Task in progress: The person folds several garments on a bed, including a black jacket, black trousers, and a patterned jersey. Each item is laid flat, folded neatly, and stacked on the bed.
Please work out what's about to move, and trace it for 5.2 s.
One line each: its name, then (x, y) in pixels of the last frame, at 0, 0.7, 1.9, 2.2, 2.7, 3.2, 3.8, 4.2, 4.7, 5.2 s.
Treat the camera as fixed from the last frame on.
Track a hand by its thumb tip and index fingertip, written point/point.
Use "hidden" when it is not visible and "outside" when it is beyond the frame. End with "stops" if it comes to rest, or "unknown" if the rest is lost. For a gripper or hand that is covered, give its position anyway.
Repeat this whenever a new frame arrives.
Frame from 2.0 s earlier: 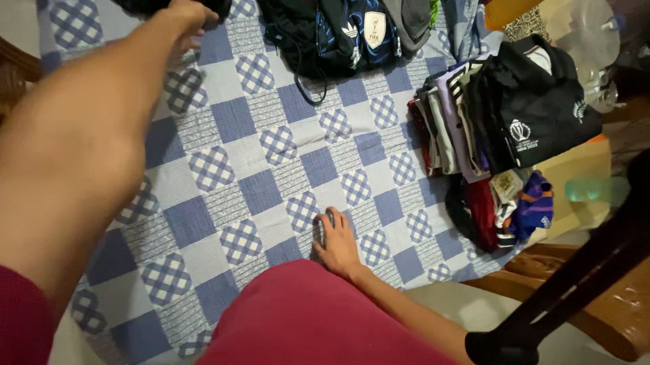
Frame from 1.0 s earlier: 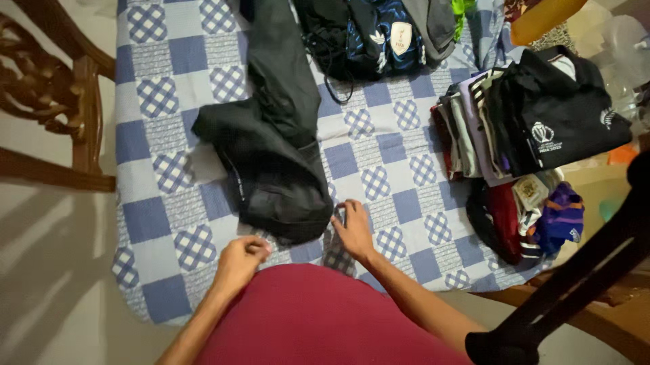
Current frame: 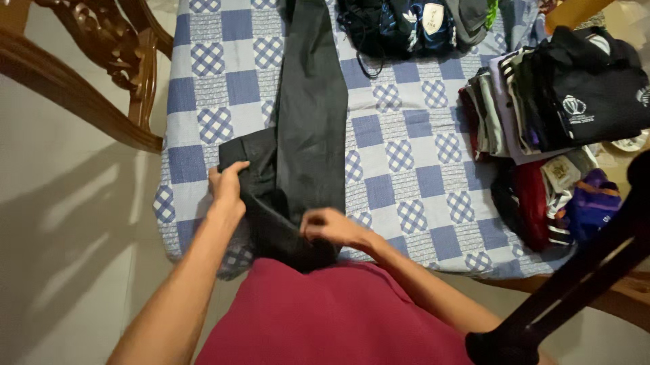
black trousers: (303, 162) (309, 172) (349, 183) (348, 181) (286, 125) (297, 156) (280, 152) (269, 149) (287, 154) (295, 155)
left hand: (245, 163)/(225, 158) (283, 226)/(265, 209) (275, 195)/(226, 193) (263, 194)/(249, 197) (142, 128)/(129, 123) (165, 188)/(149, 184) (148, 167)/(139, 165) (149, 166)/(112, 171) (244, 177)/(256, 135) (216, 163)/(231, 126)
right hand: (304, 232)/(308, 232) (318, 148)/(327, 141) (350, 131)/(377, 123) (361, 113)/(370, 105) (445, 165)/(431, 161) (421, 193)/(427, 199) (404, 44)/(402, 38) (395, 134)/(415, 128) (440, 183)/(438, 181) (444, 259)/(455, 243)

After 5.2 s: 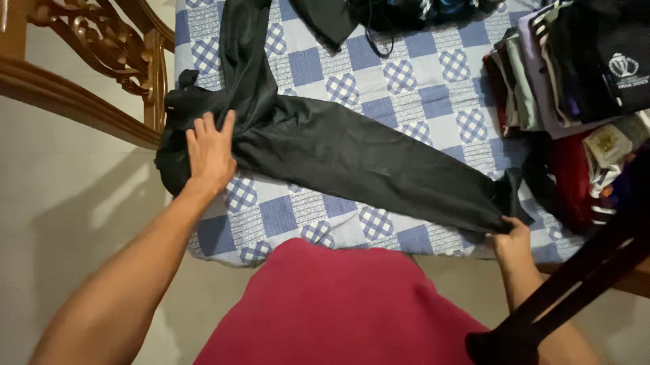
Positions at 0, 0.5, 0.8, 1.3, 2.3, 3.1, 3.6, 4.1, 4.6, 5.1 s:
black trousers: (305, 137) (309, 137) (312, 140) (316, 145) (294, 148) (298, 154) (301, 160) (315, 162) (299, 173) (289, 178)
left hand: (226, 157)/(233, 117) (231, 158)/(242, 142) (218, 154)/(226, 146) (259, 110)/(269, 87) (227, 141)/(219, 105) (198, 217)/(213, 197) (209, 179)/(201, 170) (220, 84)/(211, 84) (285, 215)/(281, 213) (238, 173)/(230, 150)
right hand: (486, 227)/(499, 209) (505, 237)/(524, 218) (489, 266)/(504, 253) (503, 248)/(511, 249) (487, 196)/(491, 196) (516, 180)/(523, 182) (524, 187)/(538, 189) (455, 195)/(465, 189) (300, 148)/(310, 143) (298, 148)/(298, 138)

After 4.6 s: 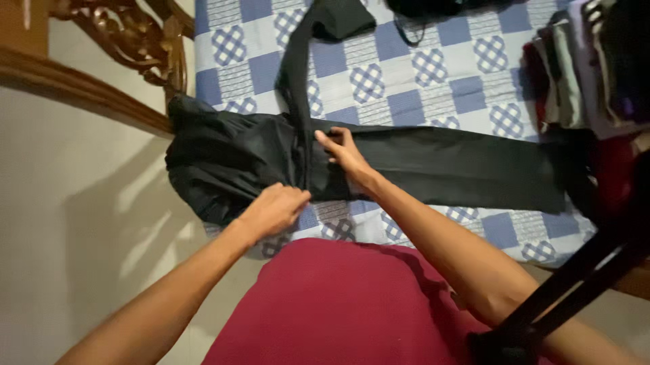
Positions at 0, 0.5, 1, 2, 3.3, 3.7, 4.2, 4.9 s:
black trousers: (320, 162) (310, 167) (324, 173) (317, 172) (345, 170) stops
left hand: (306, 205)/(302, 203) (259, 161)/(252, 137) (263, 170)/(255, 145) (282, 157)/(291, 138) (305, 156)/(294, 139) (300, 138)/(289, 134) (298, 136)/(286, 135) (286, 136)/(278, 127)
right hand: (322, 136)/(331, 131) (320, 136)/(320, 125) (371, 180)/(369, 179) (315, 161)/(329, 152) (444, 207)/(474, 191) (499, 180)/(500, 183) (482, 185)/(493, 180) (543, 208)/(544, 205)

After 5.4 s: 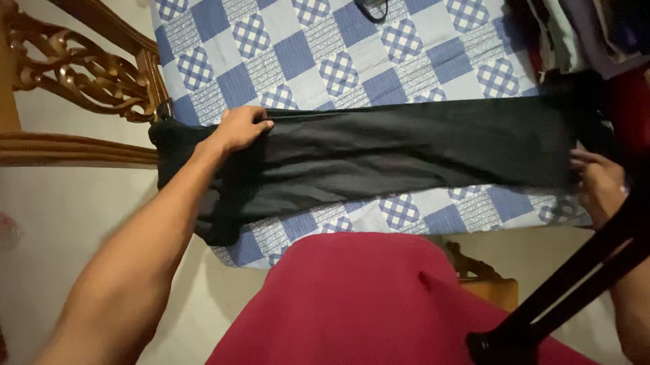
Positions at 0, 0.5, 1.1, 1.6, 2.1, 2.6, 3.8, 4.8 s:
black trousers: (340, 157) (349, 151) (349, 146) (346, 145) (343, 147) (332, 152) (324, 158) (315, 152)
left hand: (271, 124)/(264, 122) (272, 123)/(266, 117) (266, 109)/(263, 107) (268, 108)/(265, 104) (268, 109)/(259, 98) (189, 138)/(184, 119) (216, 123)/(216, 121) (191, 221)/(195, 224)
right hand: (592, 157)/(582, 150) (563, 111)/(575, 110) (570, 94)/(590, 91) (570, 90)/(587, 85) (556, 99)/(583, 96) (483, 150)/(506, 134) (490, 151)/(513, 135) (491, 148)/(515, 127)

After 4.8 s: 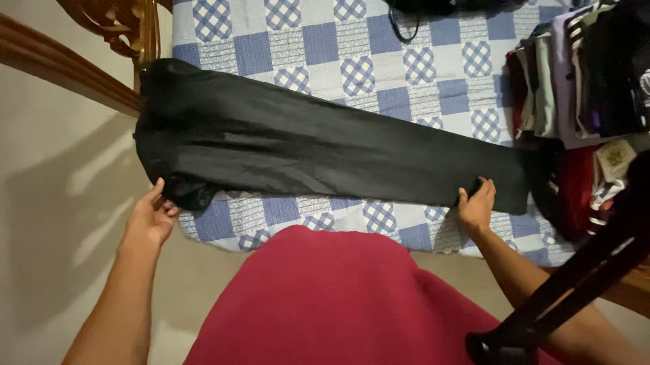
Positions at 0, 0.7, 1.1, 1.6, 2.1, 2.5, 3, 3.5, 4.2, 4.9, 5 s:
black trousers: (315, 147) (311, 139) (303, 143) (309, 138) (305, 128) (301, 124) (292, 140) (303, 141) (291, 146) (285, 146) (285, 139)
left hand: (158, 180)/(160, 185) (110, 145)/(102, 142) (206, 186)/(190, 192) (232, 177)/(228, 180) (256, 181)/(248, 186) (293, 163)/(288, 151) (188, 159)/(207, 138) (175, 184)/(150, 182) (151, 186)/(144, 174) (233, 149)/(222, 125) (260, 140)/(249, 107)
right hand: (461, 189)/(483, 177) (462, 188)/(485, 174) (398, 192)/(409, 170) (294, 180)/(291, 171) (288, 145)/(294, 151) (280, 142)/(288, 146) (278, 192)/(285, 182) (309, 207)/(300, 178) (319, 210)/(303, 182) (310, 174)/(314, 144) (315, 157)/(323, 128)

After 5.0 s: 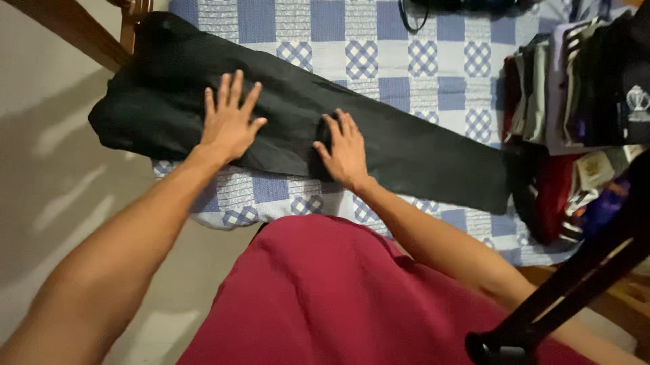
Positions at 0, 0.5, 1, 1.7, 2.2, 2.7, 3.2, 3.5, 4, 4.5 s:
black trousers: (289, 122) (307, 119) (328, 127) (347, 130) (345, 128) (338, 128) (346, 127) (330, 120) (298, 111) (231, 89)
left hand: (263, 118)/(256, 83) (283, 95)/(274, 60) (286, 98)/(276, 63) (312, 150)/(307, 117) (311, 152)/(304, 118) (309, 157)/(303, 121) (433, 130)/(419, 125) (430, 97)/(407, 105) (382, 65)/(364, 62) (153, 55)/(115, 32)
right hand: (317, 145)/(329, 116) (384, 131)/(405, 109) (488, 186)/(517, 186) (489, 205)/(495, 214) (492, 204)/(495, 213) (485, 199)/(496, 212) (502, 159)/(512, 152) (422, 164)/(417, 160) (385, 147)/(385, 152) (328, 119)/(349, 118)

